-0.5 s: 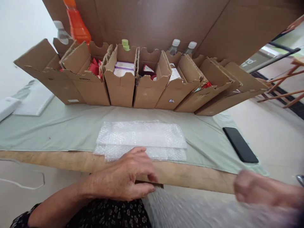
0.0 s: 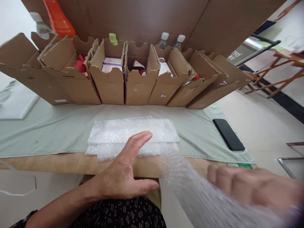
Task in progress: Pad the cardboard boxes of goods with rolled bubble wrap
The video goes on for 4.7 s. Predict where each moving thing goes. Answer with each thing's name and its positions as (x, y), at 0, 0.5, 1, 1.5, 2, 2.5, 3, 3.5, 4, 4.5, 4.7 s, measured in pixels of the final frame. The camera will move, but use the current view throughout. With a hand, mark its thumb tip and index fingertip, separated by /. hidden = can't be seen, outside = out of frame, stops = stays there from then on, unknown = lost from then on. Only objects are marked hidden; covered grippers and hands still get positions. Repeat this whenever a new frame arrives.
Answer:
bubble wrap sheet: hidden (175, 167) (141, 139) (139, 142) (143, 142) (136, 141) (69, 127) outside outside (6, 102) (6, 102)
stack of bubble wrap sheets: (132, 137) (132, 137) (132, 137) (134, 137) (132, 138) (125, 140) (55, 124) outside outside outside outside
left hand: (154, 184)/(152, 132) (132, 158)/(129, 159) (117, 132)/(118, 126) (130, 129)/(124, 119) (139, 130)/(132, 129) (127, 139)/(125, 135) (40, 138)/(54, 129) outside outside outside (23, 111)/(19, 102)

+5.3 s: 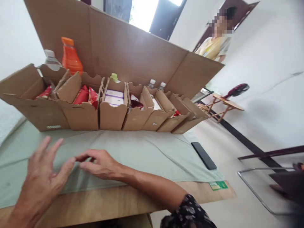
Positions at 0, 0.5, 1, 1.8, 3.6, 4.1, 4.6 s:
cardboard box with white carton: (189, 117) (189, 117) (173, 121) (149, 127) stops
left hand: (71, 160)/(64, 135) (112, 151)/(108, 143) (111, 150)/(108, 143) (116, 160)/(119, 143) (100, 156)/(102, 141) outside outside
right hand: (76, 165)/(72, 160) (198, 133)/(196, 124) unknown

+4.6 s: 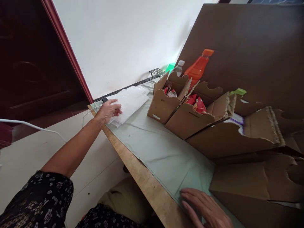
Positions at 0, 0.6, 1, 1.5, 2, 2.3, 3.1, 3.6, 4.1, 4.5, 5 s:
bubble wrap sheet: (127, 103) (125, 107) (133, 117) (153, 142) (203, 208) (195, 204) (199, 220) (199, 220) (200, 220) outside outside
cardboard box with white carton: (261, 190) (261, 190) (261, 190) (261, 190) (261, 190) (261, 190) outside outside stops
left hand: (123, 107)/(119, 103) (108, 118)/(109, 119) unknown
right hand: (184, 199)/(178, 193) (167, 178)/(162, 177) (168, 180)/(163, 179) (185, 206)/(177, 158) outside outside outside unknown

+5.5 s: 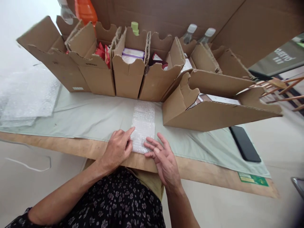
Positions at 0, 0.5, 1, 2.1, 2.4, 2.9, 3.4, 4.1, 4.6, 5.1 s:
bubble wrap sheet: (143, 128) (143, 128) (143, 132) (140, 139) (138, 135) (145, 134) (140, 145) (275, 78) (198, 99) (197, 99)
left hand: (129, 139)/(136, 129) (134, 152)/(141, 143) (134, 143)/(138, 137) (134, 147)/(139, 141) (132, 133)/(133, 128) (130, 142)/(123, 126) (139, 143)/(138, 139) (156, 122)/(155, 118) (153, 128)/(156, 126) (153, 129)/(156, 127)
right hand: (156, 148)/(157, 135) (152, 153)/(144, 146) (160, 151)/(157, 143) (148, 148)/(144, 141) (145, 145)/(144, 133) (149, 140)/(147, 134) (151, 156)/(149, 138) (292, 80)/(286, 76) (196, 91)/(197, 99) (195, 100)/(191, 104)

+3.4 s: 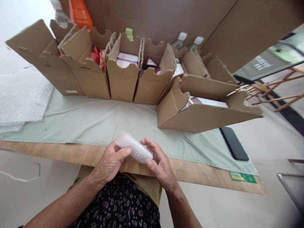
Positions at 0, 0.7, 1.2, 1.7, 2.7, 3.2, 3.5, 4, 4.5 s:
bubble wrap sheet: (134, 148) (253, 83) (188, 102) (188, 102) (164, 129) (164, 129) (164, 129) (164, 129) hidden
cardboard box with white carton: (202, 106) (202, 106) (202, 106) (202, 106) (212, 130) (190, 141) (169, 120) (185, 133) (249, 113)
left hand: (134, 146)/(133, 142) (151, 124)/(150, 120) (148, 130)/(151, 128) (147, 131)/(151, 129) (158, 157)/(152, 136) (151, 165)/(143, 139) (148, 164)/(136, 136) (160, 147)/(151, 138) (223, 138)/(214, 115)
right hand: (145, 158)/(144, 140) (267, 85)/(262, 81) (187, 94)/(188, 102) (186, 102)/(182, 106) (216, 149)/(219, 141) (226, 155)/(212, 136) (209, 126)/(198, 112) (218, 130)/(206, 119) unknown

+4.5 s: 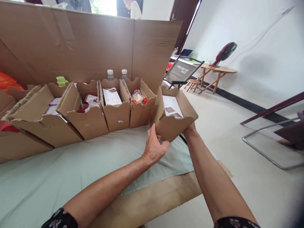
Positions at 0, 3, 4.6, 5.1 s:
cardboard box with white carton: (173, 114) (152, 99) stops
cardboard box with rice cracker bag: (140, 103) (81, 157) hidden (73, 152)
left hand: (167, 142)/(155, 123) (59, 193)/(53, 178) outside (24, 207)/(19, 180)

